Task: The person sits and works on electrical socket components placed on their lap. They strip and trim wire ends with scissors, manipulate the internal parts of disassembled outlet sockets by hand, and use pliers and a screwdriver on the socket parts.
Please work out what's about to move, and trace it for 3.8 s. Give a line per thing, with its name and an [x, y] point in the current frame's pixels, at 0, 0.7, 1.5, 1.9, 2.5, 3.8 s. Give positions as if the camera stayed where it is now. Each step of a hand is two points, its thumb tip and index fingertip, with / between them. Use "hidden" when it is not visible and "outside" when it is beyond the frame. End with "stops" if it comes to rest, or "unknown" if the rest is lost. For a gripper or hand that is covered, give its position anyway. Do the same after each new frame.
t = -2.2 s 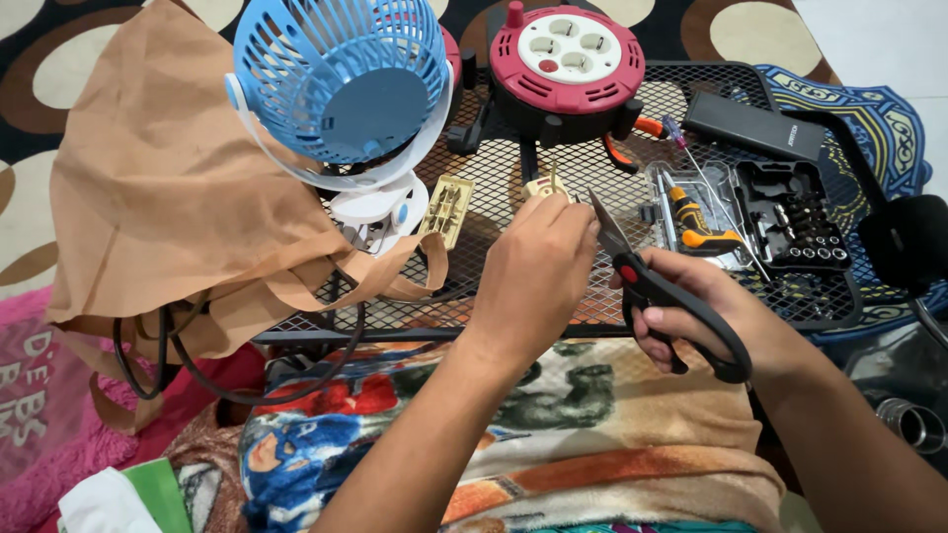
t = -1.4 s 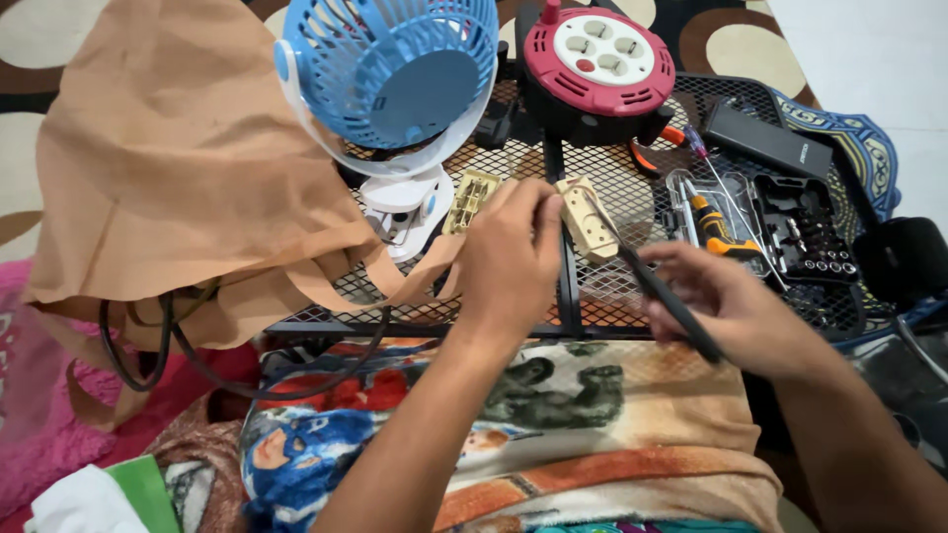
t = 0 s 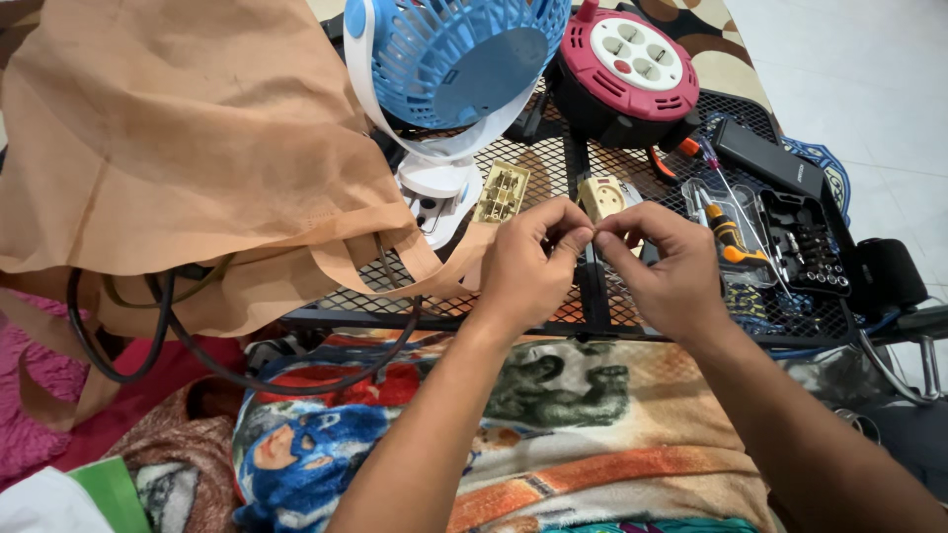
short thin wire piece: [594, 231] [590, 230] [686, 240] [702, 251] hidden [570, 195]
left hand: [589, 230]/[584, 233] [587, 226]/[577, 236] [692, 247]/[684, 238] [713, 257]/[704, 248] [613, 210]/[602, 211] [565, 200]/[556, 205]
right hand: [601, 239]/[602, 230] [595, 244]/[596, 237] [693, 261]/[688, 248] [700, 260]/[700, 257] [694, 226]/[686, 209] [702, 167]/[705, 155]

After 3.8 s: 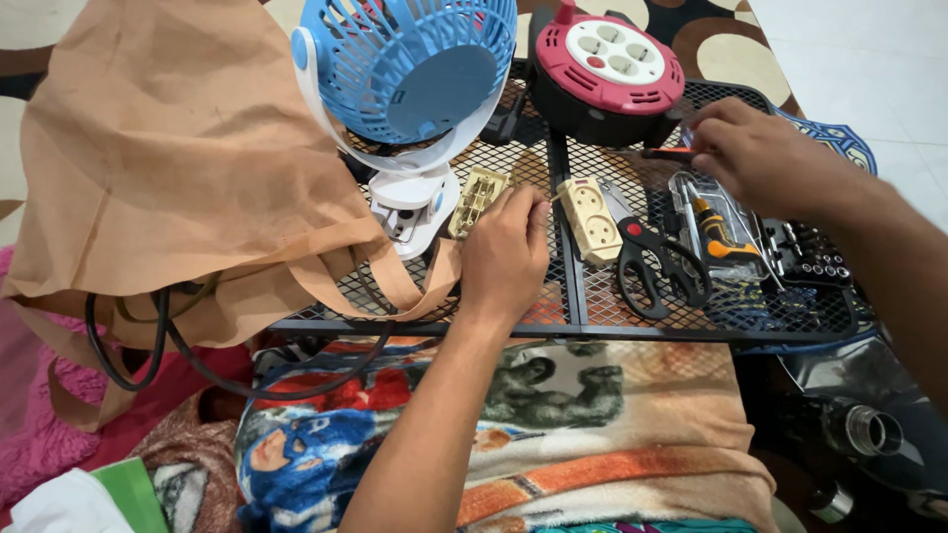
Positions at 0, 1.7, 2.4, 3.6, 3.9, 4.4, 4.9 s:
orange and black pliers: [674, 151] [569, 209] [583, 210] [636, 244] [630, 246] [631, 261] [626, 247]
short thin wire piece: [551, 198] [523, 187] [526, 167] [573, 203] [580, 205] [592, 212] [588, 201]
left hand: [546, 204]/[539, 209] [528, 198]/[533, 202] [535, 192]/[537, 202] [574, 201]/[572, 209] [581, 207]/[579, 213] [590, 217]/[589, 218] [588, 210]/[588, 219]

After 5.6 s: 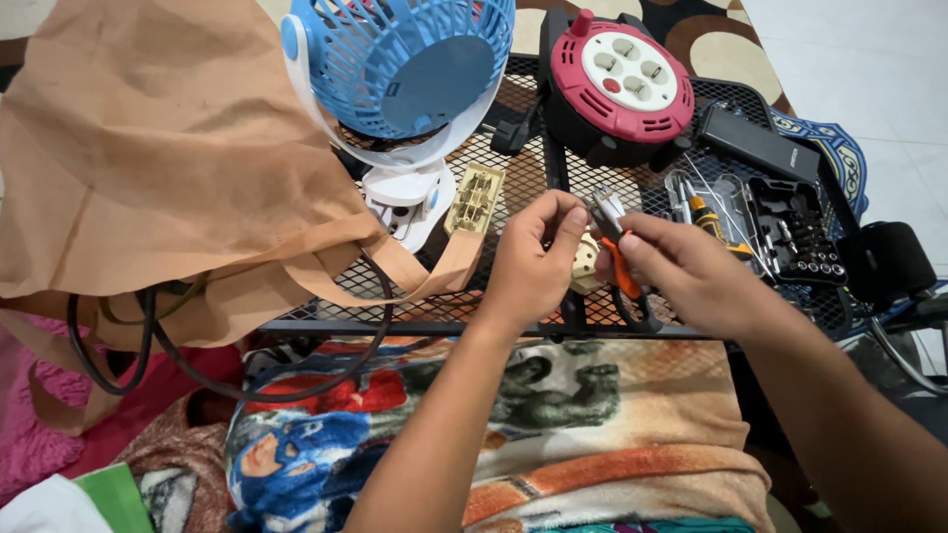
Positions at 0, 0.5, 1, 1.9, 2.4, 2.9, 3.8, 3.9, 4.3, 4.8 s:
orange and black pliers: [619, 247] [617, 237] [608, 253] [644, 246] [669, 248] [673, 231] [637, 257] [638, 254] [667, 250] [692, 234]
short thin wire piece: [585, 207] [579, 201] [575, 201] [612, 193] [616, 189] [637, 188] [613, 173] [616, 173] [625, 205] [634, 206]
left hand: [583, 212]/[586, 224] [582, 210]/[585, 223] [569, 206]/[582, 227] [613, 200]/[612, 227] [610, 194]/[615, 229] [638, 188]/[624, 194] [605, 189]/[593, 195] [605, 195]/[597, 198] [619, 213]/[618, 210] [629, 221]/[625, 217]
right hand: [622, 242]/[603, 259] [615, 249]/[615, 248] [623, 237]/[594, 255] [650, 235]/[615, 236] [667, 224]/[625, 243] [669, 232]/[636, 227] [656, 258]/[618, 248] [658, 251]/[619, 246] [669, 254]/[632, 249] [663, 250]/[643, 238]

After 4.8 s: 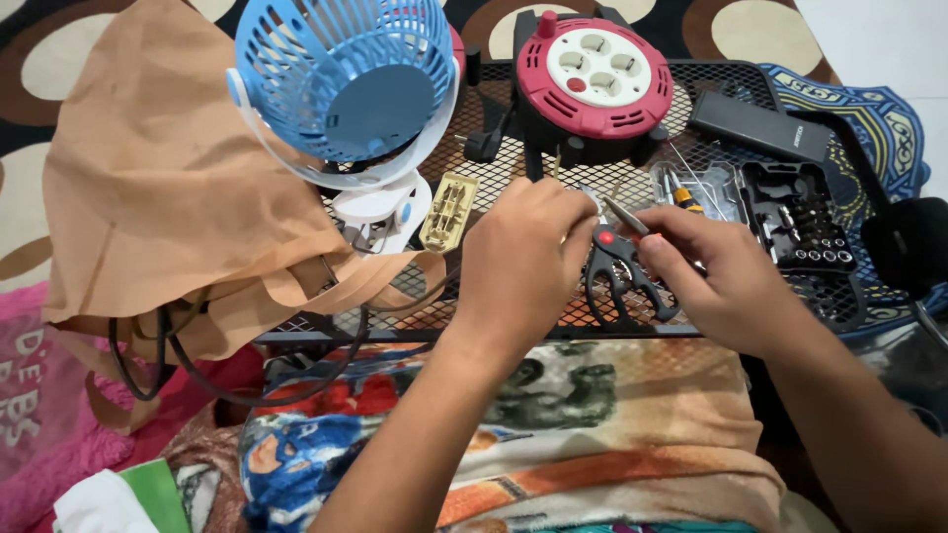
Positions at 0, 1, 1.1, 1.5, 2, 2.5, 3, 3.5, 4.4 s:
black scissors with red pivot: [618, 259] [618, 259] [618, 259] [618, 259] [618, 259] [618, 259] [627, 259] [697, 294] [646, 253]
orange and black pliers: [646, 234] [621, 243] [619, 246] [615, 245] [623, 192] [623, 185] stops
short thin wire piece: [597, 207] [606, 195] [600, 197] [581, 197] [525, 179] [546, 199] [548, 196] [563, 190] [572, 190]
left hand: [592, 222]/[589, 219] [602, 201]/[603, 205] [596, 201]/[603, 212] [580, 200]/[589, 210] [510, 193]/[518, 203] [540, 212]/[548, 216] [542, 203]/[555, 215] [556, 193]/[559, 198] [600, 205]/[598, 197]
right hand: [644, 247]/[626, 236] [644, 230]/[604, 230] [643, 230]/[601, 229] [633, 231]/[593, 232] [616, 206]/[616, 176] [610, 235]/[626, 194] [646, 301]/[659, 242] [727, 318]/[679, 249] [655, 277]/[597, 233]

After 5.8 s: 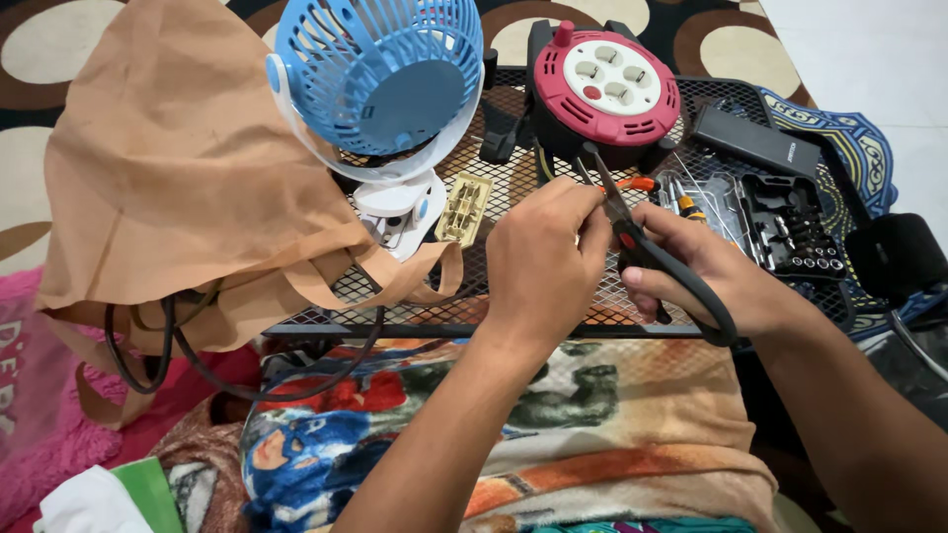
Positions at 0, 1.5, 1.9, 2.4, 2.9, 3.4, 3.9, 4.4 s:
black scissors with red pivot: [652, 259] [657, 256] [653, 258] [641, 263] [657, 262] [664, 258] [607, 252] [583, 270]
short thin wire piece: [570, 178] [581, 172] [572, 167] [555, 172] [566, 170] [569, 165] [565, 189] [589, 212]
left hand: [602, 212]/[600, 211] [609, 204]/[606, 200] [599, 201]/[594, 199] [584, 204]/[581, 199] [596, 204]/[594, 198] [594, 193]/[590, 191] [563, 195]/[559, 195] [586, 217]/[579, 222]
right hand: [627, 276]/[600, 237] [628, 272]/[608, 244] [625, 278]/[605, 248] [618, 284]/[595, 250] [629, 278]/[610, 257] [637, 284]/[616, 253] [608, 272]/[616, 231] [610, 221]/[605, 209]

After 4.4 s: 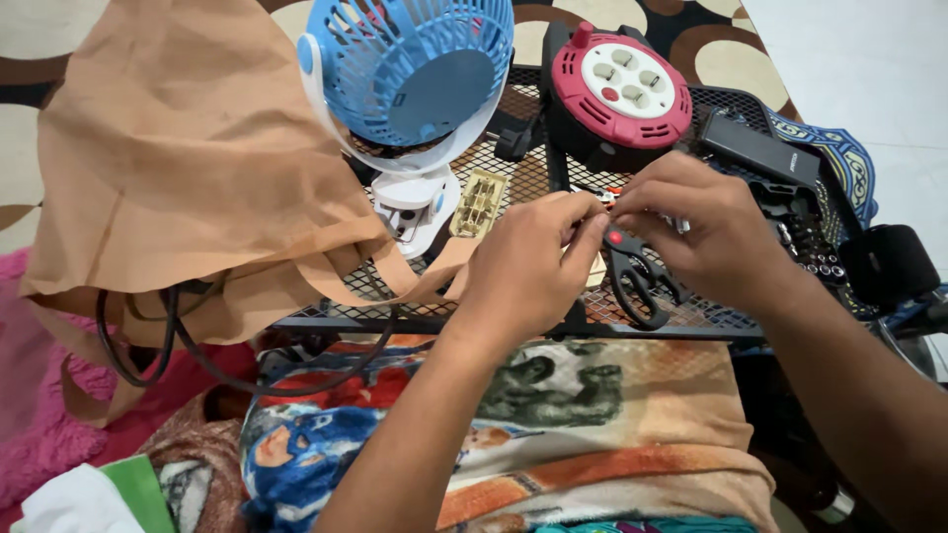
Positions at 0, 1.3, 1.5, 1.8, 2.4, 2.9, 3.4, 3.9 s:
orange and black pliers: [610, 197] [610, 197] [625, 199] [649, 196] [620, 236] [608, 226] [610, 220] [615, 221]
short thin wire piece: [607, 213] [557, 194] [556, 193] [560, 199] [562, 195] [554, 189] [556, 189] [571, 194]
left hand: [607, 217]/[598, 223] [554, 199]/[549, 204] [552, 198]/[548, 201] [555, 198]/[551, 203] [555, 199]/[551, 203] [563, 201]/[558, 203] [564, 202]/[561, 204] [576, 210]/[570, 215]
right hand: [626, 223]/[622, 211] [648, 234]/[651, 206] [642, 226]/[644, 207] [681, 196]/[665, 190] [641, 249]/[644, 241] [620, 240]/[627, 228] [626, 233]/[630, 230] [601, 230]/[606, 238]

